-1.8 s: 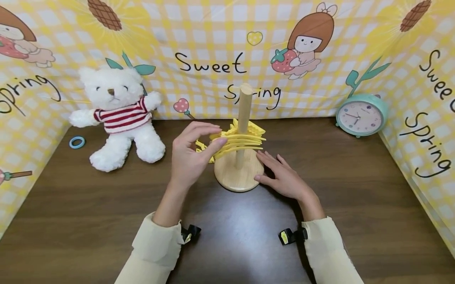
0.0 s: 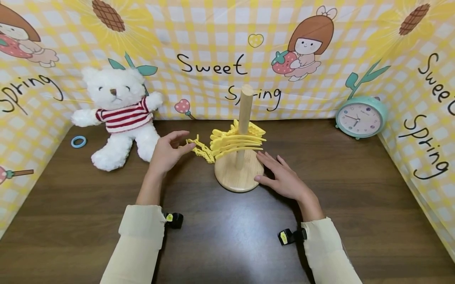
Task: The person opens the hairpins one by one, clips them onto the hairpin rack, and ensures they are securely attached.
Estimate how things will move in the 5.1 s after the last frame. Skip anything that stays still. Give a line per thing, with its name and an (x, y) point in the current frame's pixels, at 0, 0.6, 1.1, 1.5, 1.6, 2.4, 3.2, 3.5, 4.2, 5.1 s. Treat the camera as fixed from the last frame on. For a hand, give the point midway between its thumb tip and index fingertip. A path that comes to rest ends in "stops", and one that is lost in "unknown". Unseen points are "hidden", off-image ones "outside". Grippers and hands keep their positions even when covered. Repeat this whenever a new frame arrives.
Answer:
yellow hair clip: (200, 153) (199, 155) (199, 158) (198, 161) (199, 162) (195, 141) (199, 117) (202, 116) (210, 118) (236, 130)
left hand: (185, 138) (183, 147) (184, 150) (184, 153) (183, 154) (177, 140) (175, 121) (177, 120) (182, 127) (210, 132)

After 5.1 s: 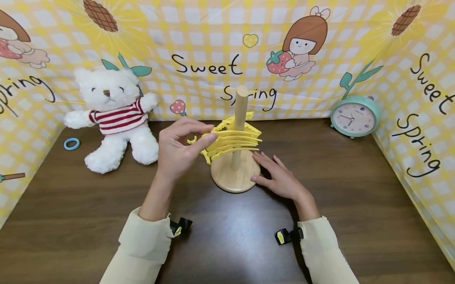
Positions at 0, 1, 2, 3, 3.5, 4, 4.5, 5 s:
yellow hair clip: (204, 153) (204, 153) (204, 153) (204, 153) (199, 157) (197, 162) (194, 163) (186, 140)
left hand: (206, 133) (214, 133) (190, 120) (187, 130) (188, 142) (186, 151) (180, 152) (172, 139)

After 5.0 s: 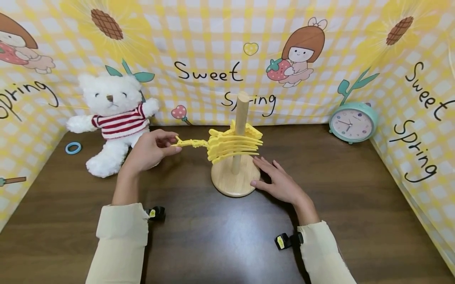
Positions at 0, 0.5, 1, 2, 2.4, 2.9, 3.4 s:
yellow hair clip: (191, 143) (193, 118) (201, 118) (216, 124) (232, 122) (241, 121) (245, 125)
left hand: (173, 143) (170, 132) (173, 129) (177, 141) (189, 143) (199, 139) (207, 138)

